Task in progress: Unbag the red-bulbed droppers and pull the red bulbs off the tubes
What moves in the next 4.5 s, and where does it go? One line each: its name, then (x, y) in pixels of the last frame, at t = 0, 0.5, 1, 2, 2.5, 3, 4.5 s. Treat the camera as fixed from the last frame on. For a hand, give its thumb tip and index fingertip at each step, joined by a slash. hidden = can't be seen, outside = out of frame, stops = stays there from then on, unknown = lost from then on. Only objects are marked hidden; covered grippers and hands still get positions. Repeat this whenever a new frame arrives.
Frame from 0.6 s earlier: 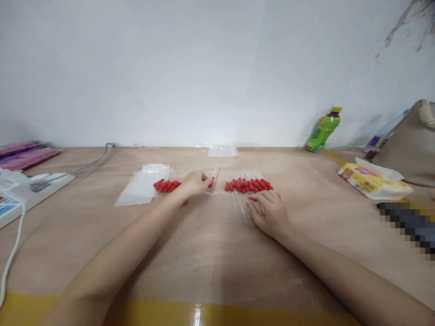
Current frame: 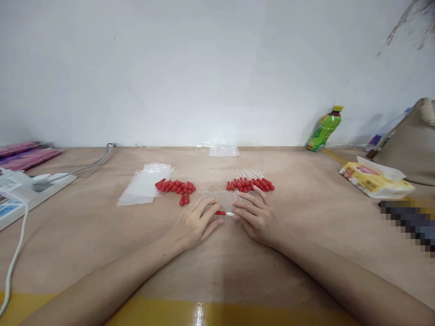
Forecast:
red rubber bulb: (220, 213) (222, 219) (223, 226) hidden hidden hidden (178, 198)
clear dropper tube: (231, 214) (229, 220) (229, 227) (236, 200) hidden hidden hidden
left hand: (218, 218)/(219, 209) (224, 224)/(230, 218) (223, 228)/(228, 225) (176, 191)/(180, 192) (177, 197)/(170, 198) (180, 191)/(175, 193) (211, 216)/(212, 213)
right hand: (237, 215)/(233, 214) (234, 221)/(227, 219) (236, 227)/(232, 227) (245, 206)/(236, 198) (235, 203)/(234, 204) (223, 208)/(233, 204) (235, 217)/(231, 213)

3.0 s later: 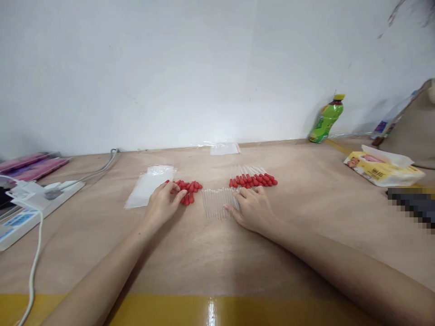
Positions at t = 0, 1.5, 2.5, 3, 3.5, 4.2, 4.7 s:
red rubber bulb: hidden (222, 210) (223, 221) hidden hidden hidden (177, 198)
clear dropper tube: hidden (233, 212) (232, 221) (250, 192) (242, 192) hidden hidden
left hand: (184, 191)/(179, 194) (216, 214)/(216, 211) (224, 223)/(228, 220) (182, 189)/(186, 186) (183, 199)/(174, 198) (194, 190)/(191, 197) (239, 186)/(230, 188)
right hand: (227, 205)/(237, 201) (239, 214)/(235, 210) (237, 223)/(233, 224) (253, 195)/(248, 190) (247, 195)/(243, 196) (240, 203)/(243, 198) (256, 196)/(254, 197)

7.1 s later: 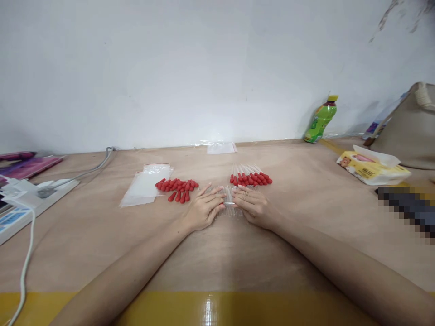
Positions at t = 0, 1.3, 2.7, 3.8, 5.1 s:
red rubber bulb: (222, 206) (163, 191) hidden hidden hidden
clear dropper tube: (230, 204) (242, 192) hidden hidden hidden
red rubber bulb: hidden (232, 179) (223, 175) hidden hidden
clear dropper tube: hidden hidden (227, 165) (230, 207) (246, 188)
left hand: (222, 206)/(226, 204) (170, 195)/(161, 196) (225, 177)/(222, 181) (226, 209)/(231, 203) (188, 186)/(190, 187)
right hand: (238, 205)/(230, 203) (247, 194)/(242, 193) (242, 206)/(241, 193) (232, 209)/(229, 205) (253, 193)/(249, 188)

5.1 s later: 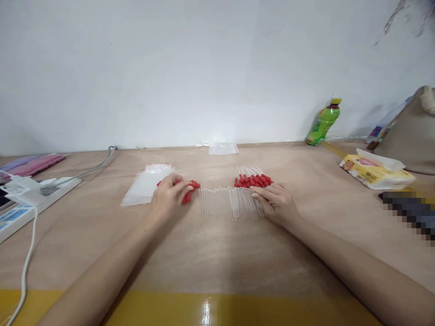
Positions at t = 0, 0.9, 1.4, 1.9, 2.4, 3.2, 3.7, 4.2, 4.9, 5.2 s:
red rubber bulb: (237, 182) (237, 182) (237, 182) (237, 179) (220, 188) (224, 210) (224, 215) (222, 217) (165, 189) hidden
clear dropper tube: hidden hidden hidden hidden (232, 175) (232, 210) (229, 214) (229, 217) (238, 190) hidden
left hand: (189, 186)/(191, 187) (178, 195)/(172, 196) (223, 189)/(219, 190) (245, 181)/(239, 183) (216, 193)/(214, 192) (227, 217)/(231, 204) (224, 217)/(229, 213) (221, 219)/(226, 217) (164, 192)/(167, 190) (162, 196)/(158, 194)
right hand: (255, 195)/(250, 190) (250, 196)/(247, 197) (242, 207)/(246, 201) (256, 191)/(257, 196) (254, 194)/(252, 181) (236, 211)/(231, 210) (234, 217)/(229, 216) (238, 220)/(232, 219) (244, 196)/(238, 191) (231, 197)/(230, 199)

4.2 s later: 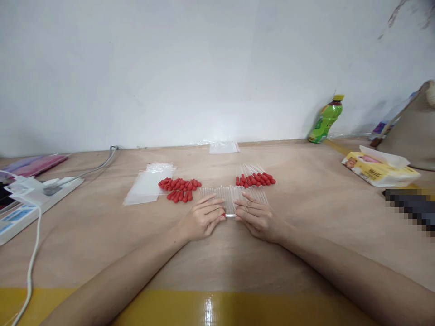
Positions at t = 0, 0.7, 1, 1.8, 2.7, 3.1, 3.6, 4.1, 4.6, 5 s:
red rubber bulb: (224, 216) (167, 188) hidden hidden hidden hidden hidden hidden hidden hidden
clear dropper tube: (230, 216) (239, 189) hidden hidden hidden hidden hidden hidden hidden hidden
red rubber bulb: hidden hidden hidden hidden (234, 199) (237, 205) (232, 211) (236, 212) (273, 189) (266, 190)
clear dropper tube: hidden hidden hidden hidden (222, 197) (225, 206) (225, 210) (226, 211) (207, 187) (204, 192)
left hand: (223, 217)/(228, 216) (166, 191)/(168, 189) (164, 196)/(160, 194) (174, 181)/(172, 182) (218, 198)/(224, 189) (222, 207)/(225, 203) (221, 213)/(222, 212) (220, 212)/(220, 211) (199, 197)/(206, 189) (201, 199)/(207, 198)
right hand: (240, 218)/(234, 218) (246, 194)/(239, 190) (233, 195)/(232, 198) (240, 183)/(243, 185) (243, 199)/(240, 199) (232, 211)/(231, 197) (232, 210)/(230, 207) (236, 212)/(235, 208) (270, 188)/(268, 185) (271, 187)/(273, 191)

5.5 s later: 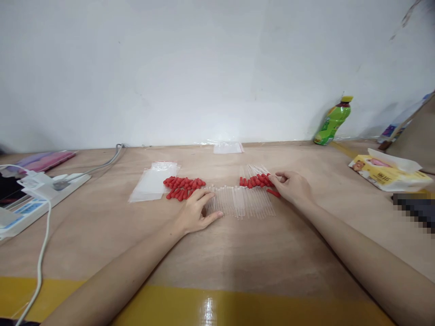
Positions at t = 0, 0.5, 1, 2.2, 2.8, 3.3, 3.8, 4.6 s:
red rubber bulb: (271, 180) (274, 181) (246, 194) (238, 210) (282, 185) (279, 187) (275, 188) (275, 188)
clear dropper tube: hidden hidden (231, 193) (231, 210) (210, 184) (206, 190) hidden hidden
left hand: (220, 213)/(218, 195) (212, 217)/(220, 199) (217, 202)/(224, 191) (226, 212)/(231, 211) (201, 191)/(207, 185) (203, 196)/(207, 195) (209, 198)/(210, 194) (204, 197)/(206, 189)
right hand: (271, 176)/(275, 176) (276, 176)/(275, 178) (253, 196)/(249, 194) (241, 210)/(237, 207) (271, 183)/(269, 176) (275, 186)/(277, 189) (277, 180)/(278, 180) (268, 183)/(265, 181)

